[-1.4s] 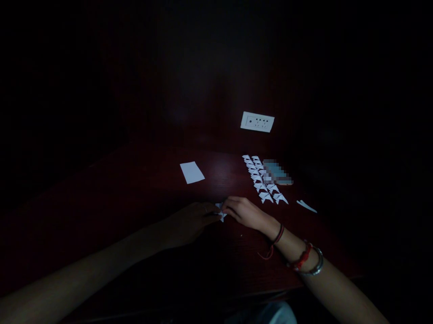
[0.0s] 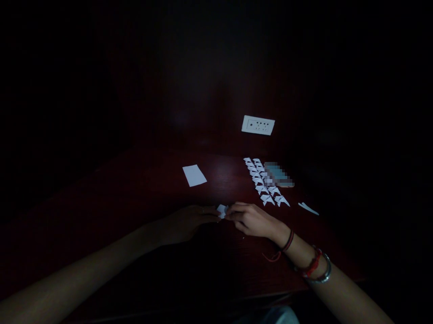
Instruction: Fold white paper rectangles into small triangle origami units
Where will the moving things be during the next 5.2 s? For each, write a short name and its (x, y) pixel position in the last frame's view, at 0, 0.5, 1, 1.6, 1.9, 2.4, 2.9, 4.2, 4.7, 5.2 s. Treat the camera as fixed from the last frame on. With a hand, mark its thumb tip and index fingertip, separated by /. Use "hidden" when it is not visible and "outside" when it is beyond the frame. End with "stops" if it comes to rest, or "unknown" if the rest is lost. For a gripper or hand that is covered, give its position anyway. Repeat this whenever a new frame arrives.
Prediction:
small folded white origami unit: (222, 212) (222, 211) (223, 212) (225, 214) (226, 213) (226, 215) (226, 217) (226, 216) (227, 212) (229, 219)
left hand: (199, 222)/(224, 220) (200, 222)/(222, 220) (201, 223)/(224, 220) (203, 223)/(223, 222) (207, 224)/(223, 222) (208, 226)/(225, 219) (206, 224)/(224, 218) (212, 223)/(224, 219) (207, 215)/(223, 212) (201, 204)/(211, 202)
right hand: (235, 221)/(225, 222) (238, 220)/(228, 222) (235, 221)/(226, 223) (230, 207)/(224, 196) (227, 210)/(223, 200) (229, 210)/(222, 212) (230, 214)/(222, 215) (235, 215)/(233, 218) (229, 219)/(224, 209) (238, 207)/(228, 201)

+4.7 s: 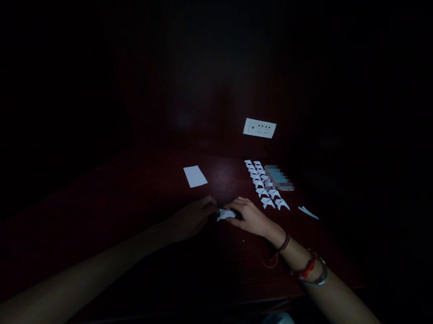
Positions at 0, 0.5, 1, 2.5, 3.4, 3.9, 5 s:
small folded white origami unit: (226, 214) (228, 221) (220, 219) (247, 206) (276, 216) stops
white paper rectangle: (195, 176) (195, 176) (195, 176) (195, 176) (198, 178) (189, 179) (181, 179)
left hand: (206, 216)/(222, 214) (201, 205)/(211, 204) (198, 204)/(206, 204) (205, 211)/(215, 209) (201, 194)/(203, 184) (179, 185)/(181, 185) (172, 195)/(184, 190)
right hand: (228, 221)/(224, 211) (237, 210)/(228, 203) (225, 230)/(224, 212) (258, 218)/(250, 207) (255, 206)/(250, 197) (200, 192)/(195, 180) (202, 190)/(202, 173)

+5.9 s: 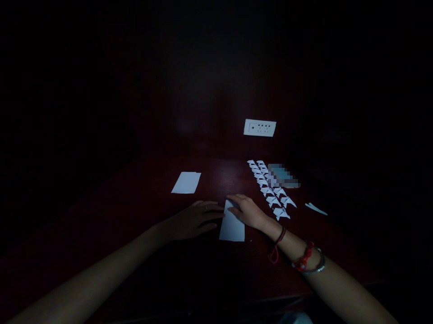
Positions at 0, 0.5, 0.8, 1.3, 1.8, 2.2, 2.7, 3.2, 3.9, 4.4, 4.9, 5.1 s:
left hand: (217, 227)/(226, 217) (216, 228)/(225, 214) (215, 226)/(226, 215) (213, 226)/(224, 215) (213, 226)/(224, 215) (210, 223)/(220, 211) (212, 220)/(217, 205) (209, 220)/(219, 210) stops
right hand: (230, 209)/(225, 196) (230, 209)/(228, 196) (237, 203)/(229, 191) (231, 205)/(231, 190) (234, 206)/(227, 203) (233, 213)/(223, 211) (228, 213)/(224, 213) (228, 214)/(224, 216) (228, 215)/(224, 216) (227, 215)/(225, 217) (230, 221)/(223, 221) (232, 216)/(222, 216)

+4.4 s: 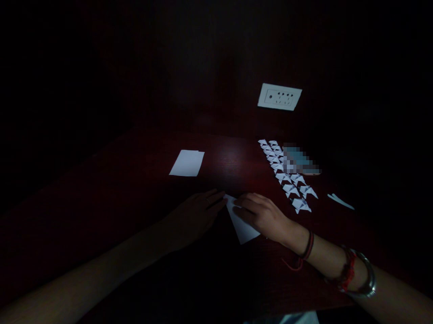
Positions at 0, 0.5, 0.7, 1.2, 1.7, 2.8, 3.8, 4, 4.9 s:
white paper rectangle: (243, 222) (243, 222) (243, 222) (246, 224) (245, 222) (245, 229) (249, 227) (249, 212) (239, 215)
left hand: (213, 214)/(227, 202) (213, 216)/(228, 204) (213, 217)/(229, 205) (212, 218)/(227, 206) (211, 219)/(228, 207) (223, 208)/(226, 210) (215, 202)/(218, 204) (201, 189)/(203, 193) (221, 222)/(233, 211)
right hand: (239, 211)/(235, 212) (243, 219)/(232, 217) (247, 213)/(232, 213) (233, 204)/(227, 204) (259, 219)/(252, 219) (233, 209)/(229, 210) (242, 204)/(237, 209) (249, 193)/(247, 196) (242, 199)/(238, 192)

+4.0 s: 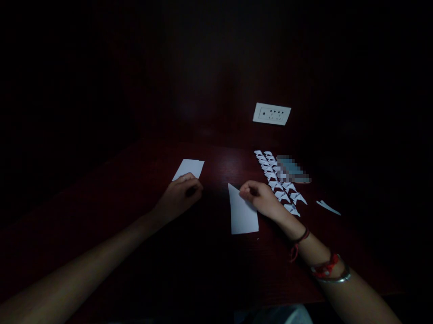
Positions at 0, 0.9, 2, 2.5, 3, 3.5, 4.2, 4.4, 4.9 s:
white paper rectangle: (243, 212) (235, 216) (236, 217) (236, 217) (236, 217) (237, 217) (230, 204) (228, 205) (226, 209)
white paper rectangle: (189, 169) (189, 169) (176, 169) (165, 161) (174, 177) (171, 180) stops
white paper rectangle: hidden hidden (189, 162) (202, 143) (184, 165) (192, 168) stops
left hand: (203, 191)/(204, 194) (218, 218)/(229, 210) (163, 172)/(170, 161) (146, 157)/(152, 153) (168, 188)/(170, 173) (196, 196)/(203, 184) (216, 210)/(226, 205) (217, 214)/(225, 214) (217, 219)/(226, 215)
right hand: (242, 194)/(241, 197) (236, 200)/(233, 195) (195, 171)/(189, 164) (206, 147)/(205, 149) (187, 173)/(187, 172) (228, 213)/(223, 193) (239, 212)/(235, 197) (241, 207)/(239, 191) (238, 207)/(235, 190)

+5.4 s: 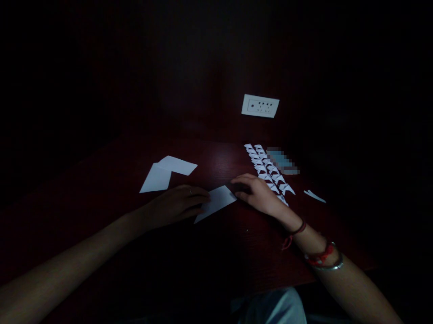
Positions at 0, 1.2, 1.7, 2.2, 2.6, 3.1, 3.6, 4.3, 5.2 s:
left hand: (202, 211)/(212, 202) (275, 208)/(285, 205) (276, 206)/(284, 206) (206, 209)/(216, 206) (205, 215)/(214, 207) (205, 218)/(214, 206) (203, 214)/(211, 203) (202, 205)/(211, 200) (201, 203)/(209, 199)
right hand: (240, 194)/(231, 183) (293, 209)/(282, 204) (297, 209)/(286, 204) (234, 199)/(230, 186) (226, 193)/(224, 178) (227, 191)/(225, 176) (228, 196)/(218, 196) (227, 205)/(216, 203) (224, 207)/(217, 205)

